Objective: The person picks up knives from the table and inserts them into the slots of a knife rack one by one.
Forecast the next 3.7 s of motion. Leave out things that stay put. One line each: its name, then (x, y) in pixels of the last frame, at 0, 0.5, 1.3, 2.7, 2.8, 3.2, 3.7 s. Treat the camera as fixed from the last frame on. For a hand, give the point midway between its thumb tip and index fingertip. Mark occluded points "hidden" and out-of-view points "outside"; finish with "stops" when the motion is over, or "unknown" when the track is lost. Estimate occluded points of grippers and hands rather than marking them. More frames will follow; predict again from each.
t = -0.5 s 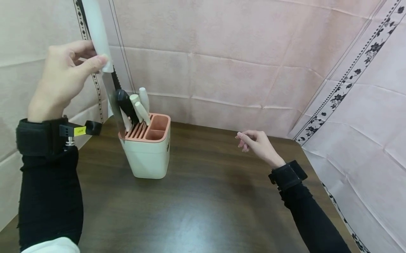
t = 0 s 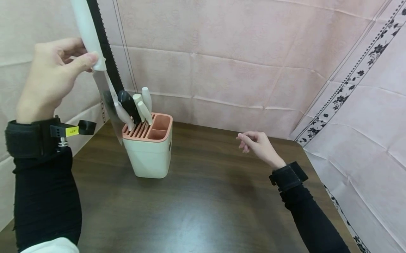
large white-handled knife: (99, 62) (99, 61) (111, 59) (126, 81) (126, 82) (130, 85) (126, 86)
left hand: (96, 53) (95, 51) (113, 63) (124, 99) (125, 100) (126, 104) (125, 106)
right hand: (237, 138) (236, 138) (237, 140) (240, 143) (240, 143) (241, 145) (239, 146)

